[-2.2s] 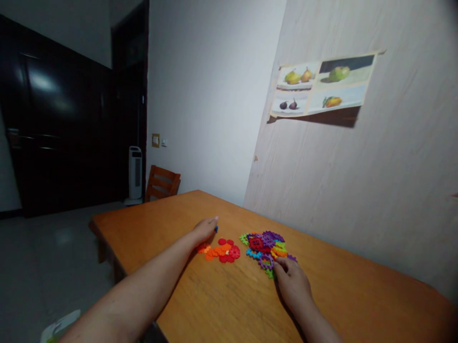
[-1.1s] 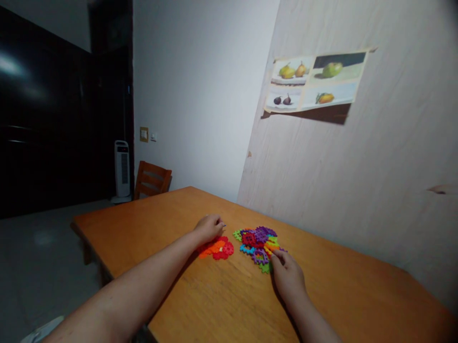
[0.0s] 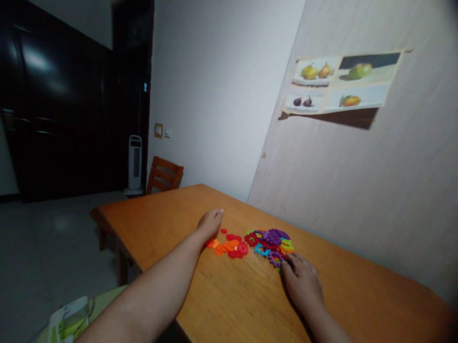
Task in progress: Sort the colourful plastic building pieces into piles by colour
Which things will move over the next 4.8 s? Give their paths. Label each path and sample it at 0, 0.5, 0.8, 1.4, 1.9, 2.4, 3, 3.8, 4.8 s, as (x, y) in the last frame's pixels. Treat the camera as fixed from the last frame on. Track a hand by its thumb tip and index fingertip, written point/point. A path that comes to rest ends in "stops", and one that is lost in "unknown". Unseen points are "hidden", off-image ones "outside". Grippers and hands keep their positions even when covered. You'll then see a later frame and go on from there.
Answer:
pile of colourful plastic gears: (270, 245) (271, 240) (272, 240) (262, 239) stops
red plastic gear: (243, 249) (243, 249) (243, 249) (243, 249) (243, 249) (243, 249) (244, 249) (244, 248) (253, 252)
left hand: (223, 211)/(221, 220) (228, 215)/(223, 226) (233, 216)/(228, 227) (228, 209)/(231, 220) (234, 215)/(236, 227) (234, 212)/(236, 224) (235, 213)/(235, 224) (238, 217)/(237, 228) (239, 218)/(238, 229)
right hand: (285, 264)/(284, 257) (260, 246)/(257, 238) (251, 239)/(250, 234) (248, 243)/(247, 243) (240, 249)/(241, 252) (279, 236)/(279, 233) (247, 252)/(251, 255) (249, 248)/(251, 256) (256, 244)/(258, 256)

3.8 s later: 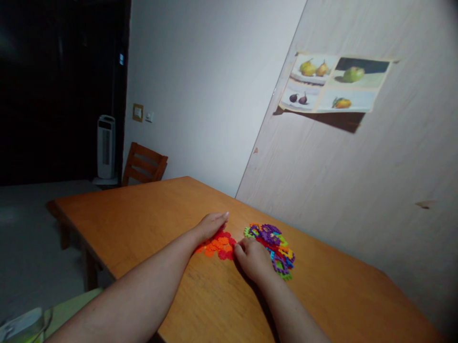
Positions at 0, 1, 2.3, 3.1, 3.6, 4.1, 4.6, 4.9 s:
red plastic gear: (233, 245) (242, 249) hidden hidden hidden (256, 246) stops
left hand: (229, 213)/(227, 225) (230, 214)/(227, 225) (230, 213)/(227, 224) (226, 207)/(226, 220) (224, 209)/(222, 219) (227, 229)/(228, 231) (222, 244)/(220, 239) (224, 237)/(224, 238)
right hand: (239, 245)/(240, 253) (246, 241)/(247, 252) (231, 258)/(236, 256) (248, 240)/(244, 236) (236, 251)/(237, 249) (264, 233)/(261, 241) (262, 233)/(259, 235) (249, 235)/(246, 236)

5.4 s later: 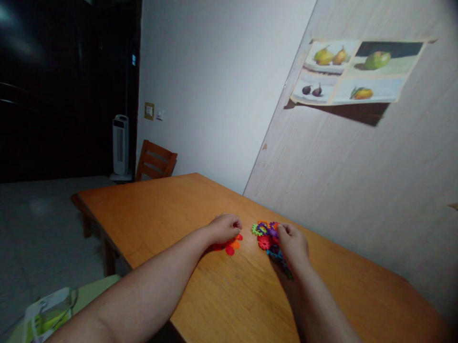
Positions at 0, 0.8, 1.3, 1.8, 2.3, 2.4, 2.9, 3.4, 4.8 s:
left hand: (237, 232)/(239, 232) (240, 230)/(239, 233) (240, 229)/(242, 229) (230, 226)/(233, 227) stops
right hand: (280, 226)/(275, 229) (249, 236)/(247, 231) (279, 225)/(275, 232) (241, 242)/(239, 236) (245, 236)/(243, 242) (262, 229)/(259, 235) (255, 235)/(250, 228) (245, 243)/(247, 244) unknown

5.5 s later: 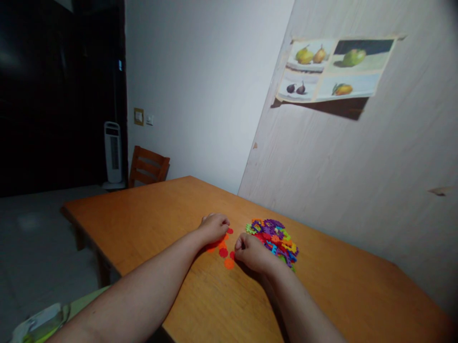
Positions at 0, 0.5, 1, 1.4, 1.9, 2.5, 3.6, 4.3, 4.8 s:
red snowflake disc: (233, 255) (235, 255) (268, 223) hidden hidden hidden hidden hidden hidden
orange snowflake disc: (229, 264) (229, 264) (229, 264) (229, 263) (247, 240) hidden hidden hidden hidden
red snowflake disc: (223, 252) (223, 252) (223, 252) (223, 252) (223, 252) (223, 249) (235, 244) (267, 226) hidden
left hand: (225, 226)/(228, 227) (225, 228)/(228, 229) (225, 228)/(228, 229) (225, 227)/(228, 227) (225, 227)/(228, 228) (226, 226)/(229, 224) (222, 224)/(225, 224) (223, 229)/(222, 227) (238, 231)/(237, 230)
right hand: (240, 257)/(238, 252) (237, 263)/(236, 255) (265, 227)/(265, 227) (232, 272)/(234, 260) (251, 247)/(248, 242) (223, 255)/(230, 252) (236, 245)/(237, 245) (268, 228)/(266, 227) (240, 231)/(239, 236)

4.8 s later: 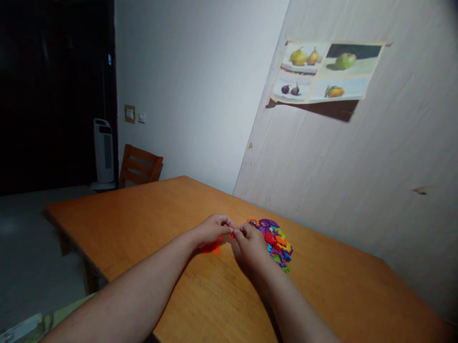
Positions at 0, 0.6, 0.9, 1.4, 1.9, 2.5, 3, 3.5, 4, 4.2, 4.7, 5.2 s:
red snowflake disc: (233, 234) (252, 228) hidden hidden hidden hidden hidden hidden hidden hidden hidden hidden
red snowflake disc: hidden (218, 225) (218, 225) (218, 225) (218, 225) (235, 249) (260, 225) hidden hidden hidden hidden hidden
orange snowflake disc: hidden hidden hidden hidden hidden hidden hidden (229, 238) (266, 225) hidden hidden hidden
left hand: (234, 232)/(232, 231) (211, 234)/(211, 232) (213, 233)/(213, 229) (220, 224)/(224, 221) (231, 231)/(234, 226) (220, 238)/(218, 236) (220, 242)/(217, 239) (230, 235)/(231, 232) (213, 224)/(214, 223) (211, 233)/(210, 232) (213, 229)/(212, 231) (213, 227)/(212, 231)
right hand: (235, 232)/(234, 237) (255, 227)/(252, 225) (242, 233)/(239, 232) (255, 226)/(251, 228) (249, 232)/(245, 233) (236, 253)/(236, 248) (260, 226)/(259, 226) (233, 236)/(232, 243) (266, 222)/(266, 232) (258, 224)/(259, 233) (228, 241)/(226, 241) (216, 252)/(215, 248)

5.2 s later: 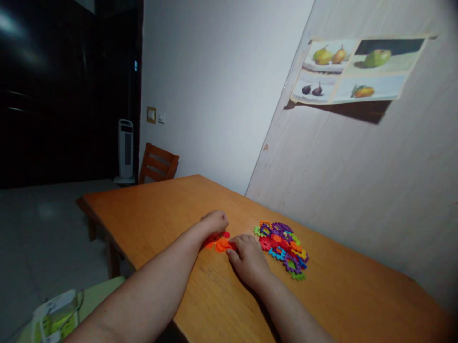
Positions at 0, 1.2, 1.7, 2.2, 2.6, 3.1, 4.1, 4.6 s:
red snowflake disc: (226, 234) hidden (228, 230) (242, 237) (276, 228) hidden hidden hidden
orange snowflake disc: (232, 247) (236, 247) (276, 234) hidden hidden hidden hidden hidden
orange snowflake disc: hidden hidden hidden hidden hidden (227, 246) (230, 248) (236, 247)
left hand: (227, 226)/(225, 230) (228, 238)/(225, 234) (226, 238)/(226, 232) (245, 231)/(243, 229) (231, 214)/(232, 216) (223, 225)/(222, 229) (215, 234)/(215, 232) (219, 234)/(221, 229)
right hand: (229, 250)/(228, 246) (236, 246)/(236, 252) (272, 228)/(270, 223) (245, 234)/(243, 241) (275, 226)/(275, 224) (226, 253)/(225, 249) (231, 252)/(234, 250) (238, 252)/(237, 248)

